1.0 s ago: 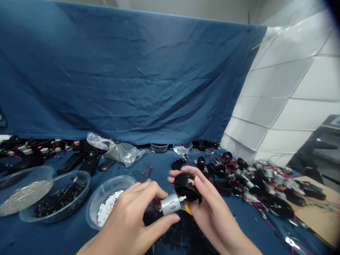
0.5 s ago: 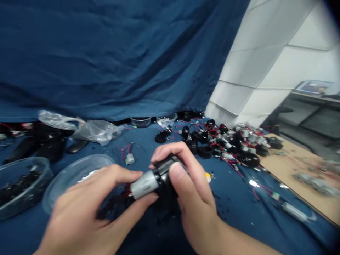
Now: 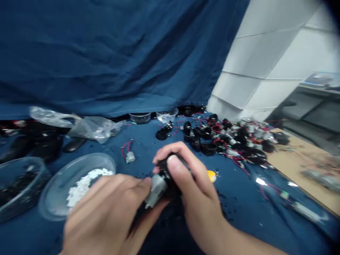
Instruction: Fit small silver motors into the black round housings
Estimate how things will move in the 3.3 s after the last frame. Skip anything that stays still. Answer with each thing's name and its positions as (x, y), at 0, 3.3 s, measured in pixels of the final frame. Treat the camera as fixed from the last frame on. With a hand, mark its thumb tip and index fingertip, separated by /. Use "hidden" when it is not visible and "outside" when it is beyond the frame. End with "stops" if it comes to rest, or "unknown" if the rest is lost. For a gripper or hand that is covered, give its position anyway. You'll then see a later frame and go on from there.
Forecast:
black round housing: (171, 176) (160, 188)
right hand: (168, 156)/(158, 165) (157, 168)/(146, 180)

